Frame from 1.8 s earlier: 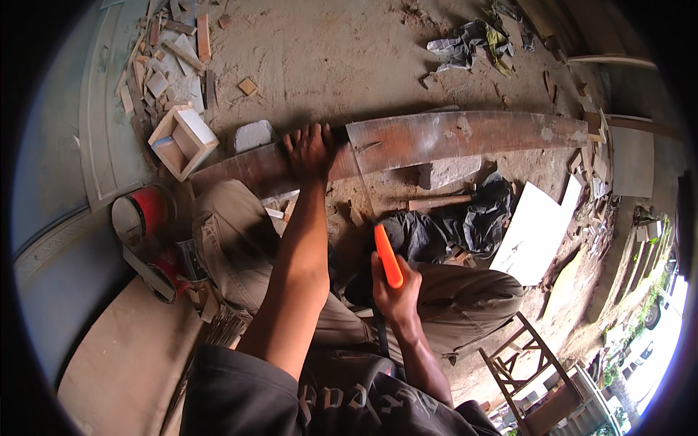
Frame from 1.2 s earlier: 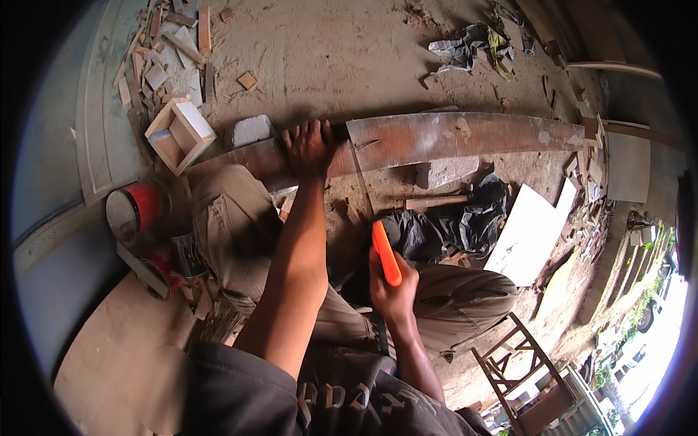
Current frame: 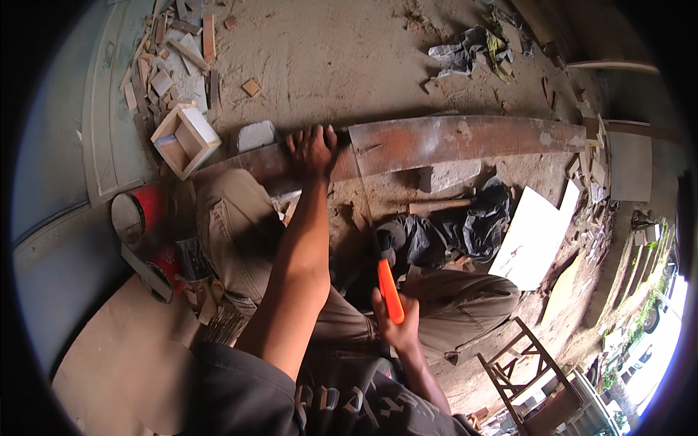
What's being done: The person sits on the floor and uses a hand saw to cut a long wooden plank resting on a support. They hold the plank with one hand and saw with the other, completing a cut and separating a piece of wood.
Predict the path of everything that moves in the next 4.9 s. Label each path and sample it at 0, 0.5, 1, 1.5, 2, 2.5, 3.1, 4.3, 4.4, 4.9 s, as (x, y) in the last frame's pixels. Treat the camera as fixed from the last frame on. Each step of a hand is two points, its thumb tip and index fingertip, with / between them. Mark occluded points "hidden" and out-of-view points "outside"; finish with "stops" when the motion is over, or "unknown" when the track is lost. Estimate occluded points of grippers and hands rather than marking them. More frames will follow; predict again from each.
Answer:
hand saw with orange handle: (382, 259) (389, 255) (373, 201) (379, 258) (375, 206) (378, 218) (375, 237) (374, 246) (373, 245) (386, 244)
long brown wooden plank: (404, 145) (401, 146) (409, 146) (400, 144) (406, 146) (403, 146) (402, 147) (394, 157) (395, 155) (406, 149)
left hand: (329, 130)/(319, 134) (332, 133)/(323, 137) (331, 131)/(322, 137) (329, 130)/(319, 135) (329, 128)/(321, 134) (328, 130)/(319, 134) (330, 133)/(320, 138) (328, 154)/(325, 148) (326, 152)/(324, 145) (330, 140)/(321, 142)
right hand: (374, 290)/(381, 308) (387, 284)/(392, 301) (371, 247)/(378, 265) (370, 282)/(378, 299) (368, 247)/(374, 264) (370, 258)/(375, 273) (371, 271)/(377, 282) (359, 283)/(371, 294) (361, 281)/(372, 292) (383, 275)/(391, 290)

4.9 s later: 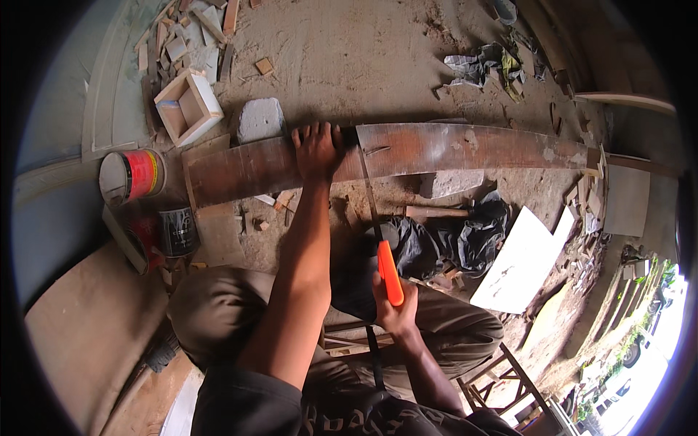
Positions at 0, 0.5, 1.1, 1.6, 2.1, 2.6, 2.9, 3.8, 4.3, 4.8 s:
hand saw with orange handle: (382, 240) (376, 210) (384, 226) (388, 271) (372, 203) (382, 288) (367, 197) (374, 178) (379, 249) (373, 248)
right hand: (374, 272)/(381, 290) (360, 262)/(366, 262) (380, 275)/(389, 265) (377, 308)/(383, 306) (353, 255)/(363, 260) (370, 330)/(372, 328) (354, 253)/(357, 255) (368, 229)/(370, 234) (374, 281)/(373, 281) (366, 275)/(368, 278)

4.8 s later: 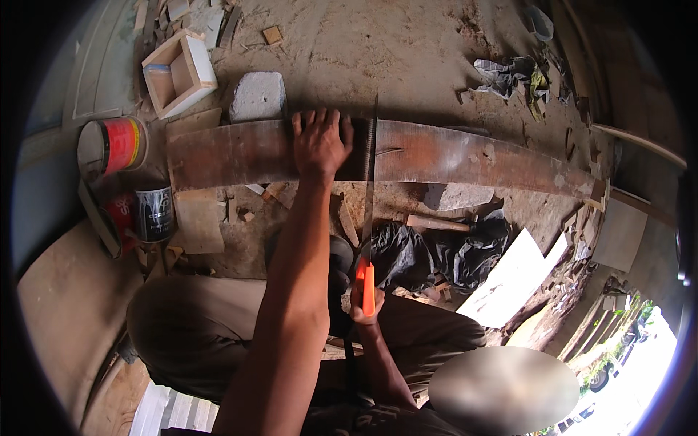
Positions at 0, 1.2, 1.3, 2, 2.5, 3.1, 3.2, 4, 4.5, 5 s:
hand saw with orange handle: (366, 253) (358, 239) (357, 243) (357, 235) (364, 207) (365, 238) (367, 238) (373, 203) (372, 265) (367, 233)
left hand: (344, 120)/(335, 115) (346, 130)/(324, 117) (346, 129)/(324, 117) (346, 121)/(325, 115) (351, 121)/(329, 113) stops
right hand: (356, 283)/(357, 284) (349, 283)/(349, 277) (348, 282)/(349, 275) (347, 272)/(351, 269) (353, 257)/(356, 257) (357, 272)/(359, 275) (360, 272)/(362, 274) (367, 248)/(367, 250) (359, 302)/(361, 295) (358, 275)/(359, 271)

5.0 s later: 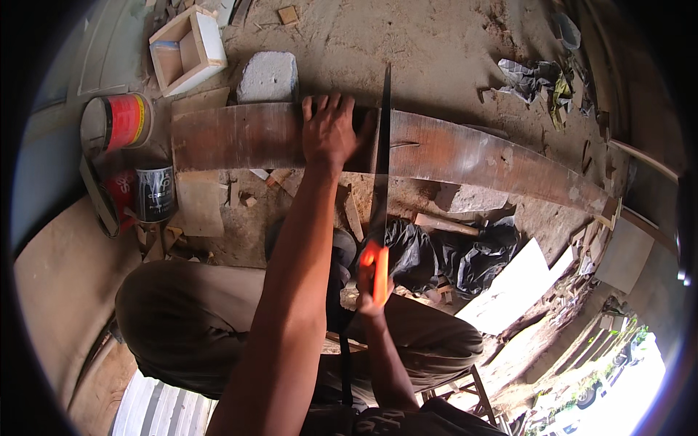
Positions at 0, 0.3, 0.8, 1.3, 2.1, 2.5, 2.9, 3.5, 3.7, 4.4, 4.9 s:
hand saw with orange handle: (377, 231) (385, 225) (386, 242) (381, 265) (385, 220) (380, 247) (395, 159) (388, 194) (427, 182) (468, 266) (490, 292)
long brown wooden plank: (428, 147) (438, 153) (437, 154) (434, 152) (433, 150) (440, 154) (441, 154) (447, 157) (450, 163) (492, 211) (541, 242)
left hand: (377, 114)/(353, 98) (377, 112)/(353, 98) (374, 115)/(349, 100) (380, 117)/(357, 103) (368, 109)/(344, 95) (376, 116)/(352, 102) (381, 114)/(359, 102) (372, 110)/(352, 97) (385, 119)/(357, 97) (365, 153)/(340, 97) (354, 108)/(363, 80)
right hand: (362, 273)/(364, 268) (366, 265)/(365, 261) (364, 277)/(368, 270) (365, 299)/(367, 289) (367, 259)/(367, 261) (365, 287)/(364, 283) (378, 204)/(377, 210) (371, 243)/(372, 244) (402, 225)/(402, 229) (440, 298)/(438, 296) (453, 322)/(453, 315)

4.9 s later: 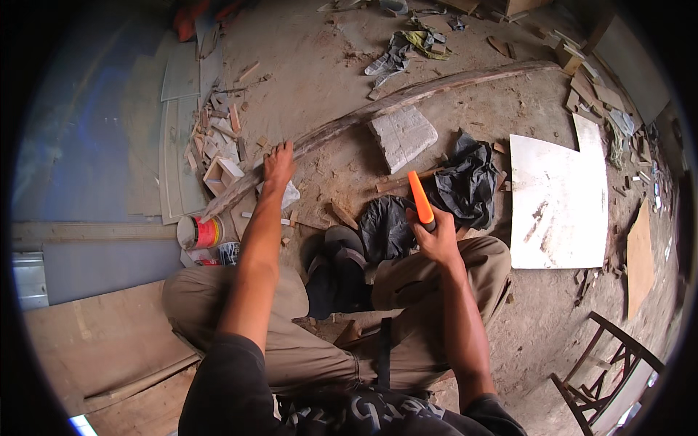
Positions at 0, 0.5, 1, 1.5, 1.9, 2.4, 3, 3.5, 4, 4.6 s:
hand saw with orange handle: (412, 172) (411, 164) (394, 170) (392, 163) (392, 162) (414, 149) (445, 144) (437, 144) (408, 155) (407, 157)
long brown wooden plank: (365, 112) (347, 128) (354, 150) (349, 151) (356, 149) (350, 145) (350, 145) (368, 151) (370, 162) (371, 160)
left hand: (294, 160)/(286, 146) (300, 170)/(295, 156) (313, 195)/(306, 172) (324, 175)/(310, 156) (330, 163)/(321, 152) (310, 126)/(306, 123) (379, 145)/(385, 134) (353, 184)/(351, 178) (352, 202)/(324, 181) (336, 235)/(325, 200)
right hand: (413, 219)/(414, 216) (413, 210)/(417, 215) (400, 214)/(405, 218) (395, 208)/(402, 212) (396, 202)/(403, 211) (410, 189)/(415, 199) (438, 174)/(437, 182) (430, 179)/(430, 187) (409, 191)/(413, 192) (406, 192)/(412, 196)

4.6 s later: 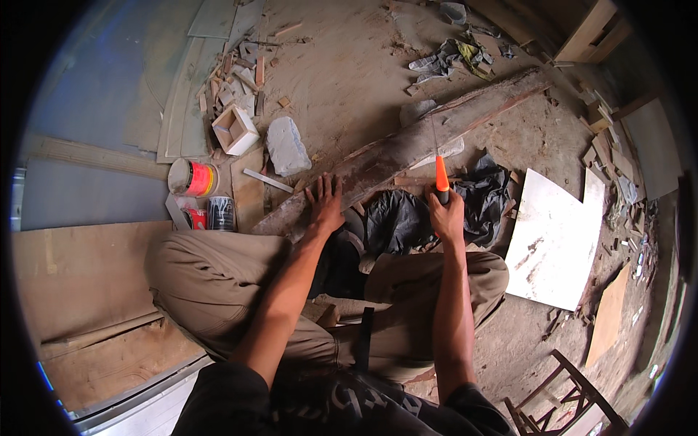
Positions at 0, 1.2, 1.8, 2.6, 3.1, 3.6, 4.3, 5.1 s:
hand saw with orange handle: (438, 158) (413, 153) (407, 152) (374, 133) (362, 129) (367, 137) (372, 160) (378, 167)
long brown wooden plank: (398, 150) (363, 114) (365, 118) (339, 107) (369, 101) (362, 107) (364, 104) (357, 109)
left hand: (338, 215)/(337, 177) (304, 142)/(315, 129) (309, 144)/(315, 134) (329, 119)/(315, 117) (321, 123)/(314, 129) stops
right hand: (429, 192)/(433, 196) (399, 189)/(408, 198) (392, 199)/(398, 190) (376, 155)/(380, 165) (363, 149)/(372, 160) (365, 157)/(371, 167) (367, 182)/(374, 189) (375, 197)/(381, 205)

